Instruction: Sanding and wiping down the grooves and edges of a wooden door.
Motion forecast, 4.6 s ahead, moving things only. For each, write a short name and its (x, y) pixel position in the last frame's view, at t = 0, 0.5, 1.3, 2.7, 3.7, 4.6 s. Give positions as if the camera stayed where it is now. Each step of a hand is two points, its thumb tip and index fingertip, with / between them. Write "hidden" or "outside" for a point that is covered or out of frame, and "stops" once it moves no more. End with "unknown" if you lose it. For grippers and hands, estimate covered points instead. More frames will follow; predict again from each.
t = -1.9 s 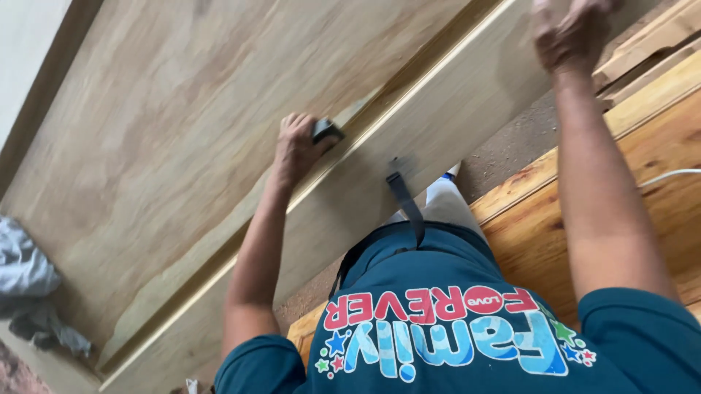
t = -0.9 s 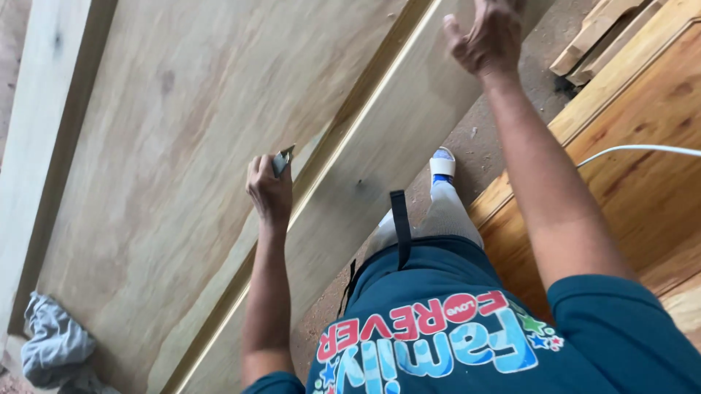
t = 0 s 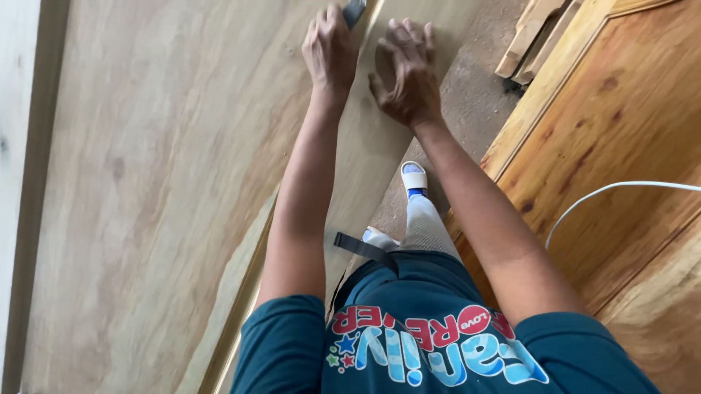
folded gray sandpaper: (354, 11) (280, 213) (257, 286) outside (263, 241) outside
left hand: (340, 23)/(338, 21) (275, 207)/(268, 213) (248, 278)/(246, 285) outside (253, 245)/(250, 246) outside
right hand: (372, 73)/(383, 41) (373, 68)/(378, 41) (293, 158)/(292, 127) (267, 239)/(269, 210) (283, 231)/(281, 210) (292, 273)/(304, 259)

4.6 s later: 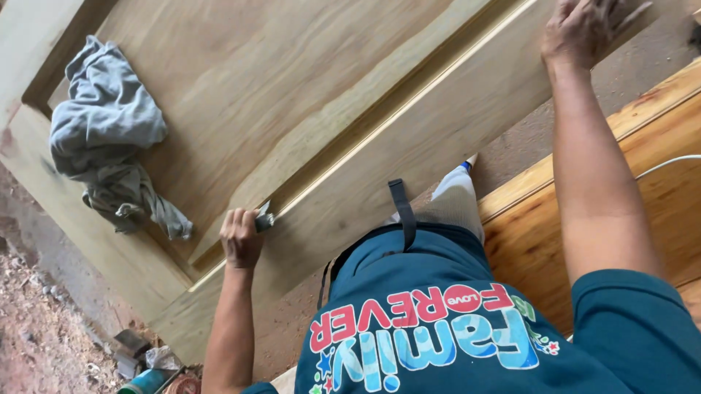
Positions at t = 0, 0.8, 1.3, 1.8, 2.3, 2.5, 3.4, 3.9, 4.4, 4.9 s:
folded gray sandpaper: (263, 219) (482, 27) (455, 16) (458, 33) (337, 146) (412, 80) (370, 40) (371, 94) (454, 32) outside
left hand: (259, 212)/(259, 213) (463, 21)/(459, 24) (450, 23)/(441, 24) (445, 27)/(440, 31) (339, 139)/(332, 141) (405, 78)/(401, 78) (384, 45)/(372, 43) (378, 98)/(364, 100) (444, 29)/(443, 31) outside
right hand: outside (546, 6)/outside (537, 17)/outside (539, 10)/outside (543, 10)/outside (544, 4)/outside (550, 2)/outside (541, 10)/outside (547, 1)/outside (538, 11)/outside

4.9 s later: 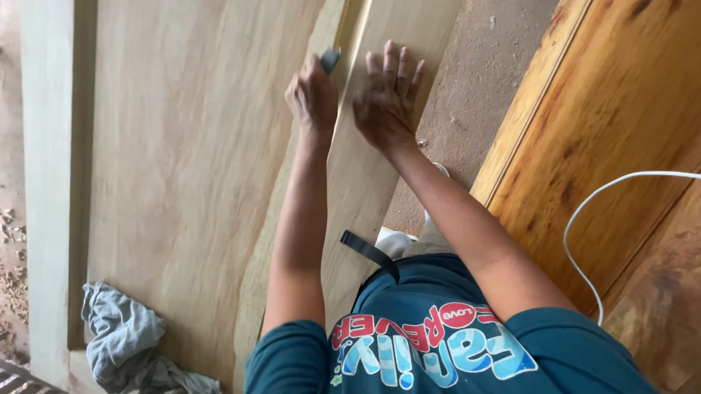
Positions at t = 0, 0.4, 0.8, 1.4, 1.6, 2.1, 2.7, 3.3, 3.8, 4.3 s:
folded gray sandpaper: (329, 60) (280, 257) (315, 145) outside (282, 111) (268, 286) (324, 148) (294, 259) (262, 367) (295, 248)
left hand: (317, 69)/(318, 72) (286, 252)/(278, 247) (309, 144)/(306, 150) outside (292, 109)/(279, 119) (275, 282)/(267, 277) (316, 151)/(311, 152) (285, 260)/(279, 258) (262, 357)/(254, 359) (289, 252)/(285, 256)
right hand: (361, 90)/(377, 50) (363, 85)/(382, 48) (363, 82)/(383, 44) (361, 88)/(376, 46) (359, 87)/(380, 49) (375, 83)/(392, 55) (365, 88)/(385, 49) (378, 116)/(385, 89) (353, 183)/(380, 161) (395, 175)/(406, 160)

